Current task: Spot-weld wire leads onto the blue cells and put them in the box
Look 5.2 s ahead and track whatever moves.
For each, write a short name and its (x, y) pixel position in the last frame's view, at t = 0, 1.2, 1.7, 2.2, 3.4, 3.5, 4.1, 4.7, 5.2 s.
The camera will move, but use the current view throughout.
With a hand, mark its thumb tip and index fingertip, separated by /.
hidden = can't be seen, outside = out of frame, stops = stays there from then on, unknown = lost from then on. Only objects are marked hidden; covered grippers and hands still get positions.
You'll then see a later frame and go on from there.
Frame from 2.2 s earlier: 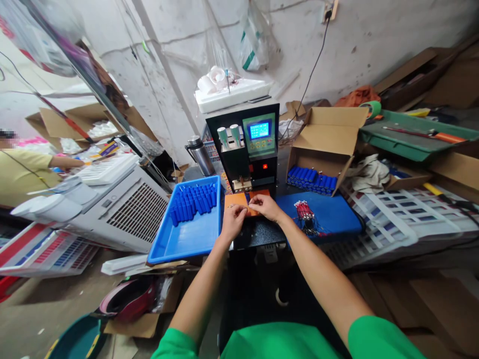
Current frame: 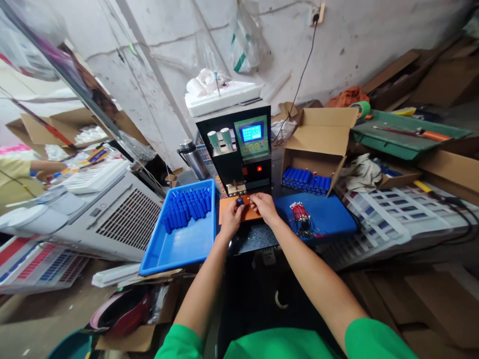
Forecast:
blue cylindrical battery cell: (239, 202) (240, 202) (240, 203) (248, 205) (308, 174) (307, 174) hidden hidden hidden
left hand: (243, 205)/(245, 204) (241, 206)/(243, 205) (242, 205)/(244, 204) (247, 209)/(250, 204) (253, 207)/(254, 202) (253, 207)/(254, 202) (255, 208)/(257, 203) (271, 227)/(273, 225) (278, 223)/(276, 224)
right hand: (249, 195)/(251, 201) (241, 196)/(244, 200) (241, 196)/(245, 201) (251, 206)/(249, 200) (305, 175)/(306, 171) (305, 174)/(306, 170) (303, 195)/(300, 198) (288, 218)/(286, 218) (286, 219)/(284, 219)

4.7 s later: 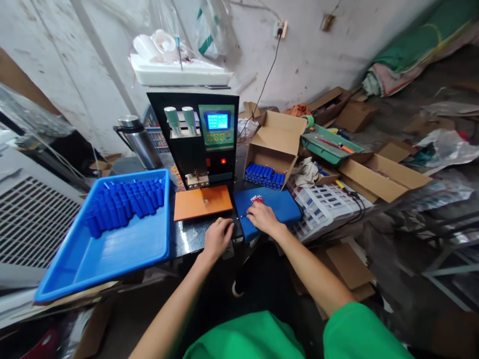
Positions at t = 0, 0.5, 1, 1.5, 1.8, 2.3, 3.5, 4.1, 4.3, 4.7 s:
red and black wire lead: (241, 217) (240, 217) (216, 231) (217, 229) (218, 228) (220, 225) (214, 207) (209, 206) (215, 201) (209, 196)
blue cylindrical battery cell: hidden hidden hidden hidden hidden hidden (118, 224) (186, 205) (198, 200) (201, 198)
left hand: (233, 224)/(234, 222) (239, 220)/(238, 221) (212, 237)/(211, 239) (215, 234)/(217, 233) (214, 232)/(218, 223) (219, 238)/(219, 239) (122, 234)/(124, 219) (190, 205)/(186, 198) (203, 201)/(203, 199) (208, 200)/(207, 198)
right hand: (249, 214)/(247, 215) (247, 216)/(245, 216) (248, 217)/(246, 215) (225, 239)/(225, 241) (221, 237)/(224, 238) (213, 229)/(213, 231) (206, 208)/(209, 211) (216, 197)/(217, 202) (216, 196)/(218, 201) (211, 193)/(213, 196)

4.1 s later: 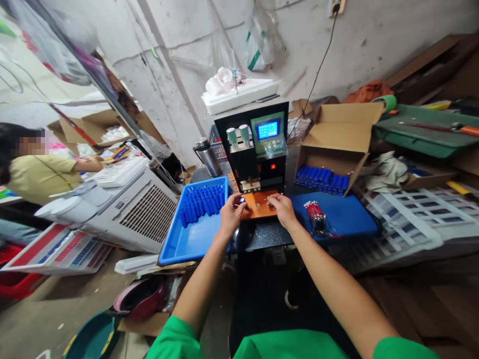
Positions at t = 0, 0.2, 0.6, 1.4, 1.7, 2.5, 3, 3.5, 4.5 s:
red and black wire lead: (261, 203) (267, 199) (261, 193) (257, 192) (256, 192) (257, 193) (259, 197) (261, 201) (263, 200)
blue cylindrical battery cell: (242, 201) (251, 197) (254, 196) stops
left hand: (245, 202)/(242, 195) (256, 199)/(256, 197) (260, 198)/(259, 196) (257, 199)/(257, 192) (257, 199)/(256, 194) (257, 199)/(258, 194) (253, 200)/(252, 195) (253, 209)/(253, 210) (260, 211)/(262, 198)
right hand: (268, 196)/(269, 200) (268, 195)/(269, 199) (263, 192)/(264, 195) (255, 191)/(255, 194) (255, 191)/(256, 194) (256, 192)/(257, 194) (258, 195)/(263, 201) (260, 195)/(266, 203) (264, 195)/(266, 200)

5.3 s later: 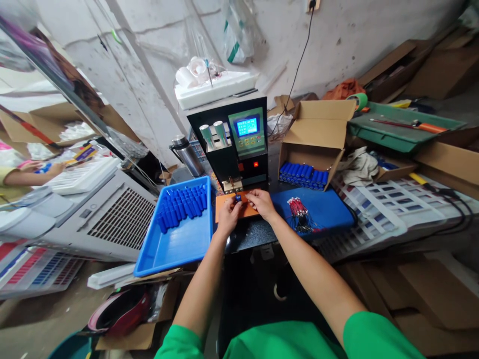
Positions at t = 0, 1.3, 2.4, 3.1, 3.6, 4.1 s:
blue cylindrical battery cell: (237, 199) (235, 200) (236, 201) (312, 171) stops
right hand: (245, 194)/(249, 199) (238, 193)/(241, 197) (246, 198)/(247, 198) (307, 168)/(309, 162) (308, 171)/(310, 163) (308, 173)/(307, 165)

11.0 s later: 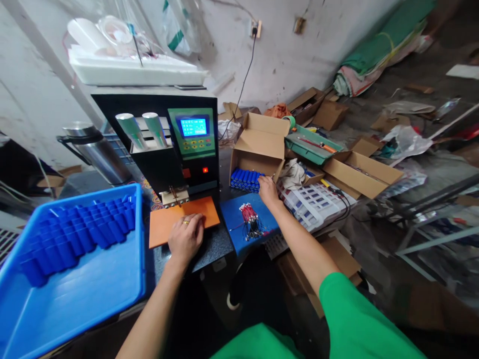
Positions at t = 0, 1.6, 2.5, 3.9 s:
red and black wire lead: hidden hidden (212, 225) (190, 231)
left hand: (201, 222)/(203, 215) (208, 248)/(208, 241) (211, 232)/(211, 235) (28, 310)/(35, 294)
right hand: (263, 185)/(255, 179) (236, 227)/(240, 231) (217, 215)/(216, 214) (186, 236)/(192, 237)

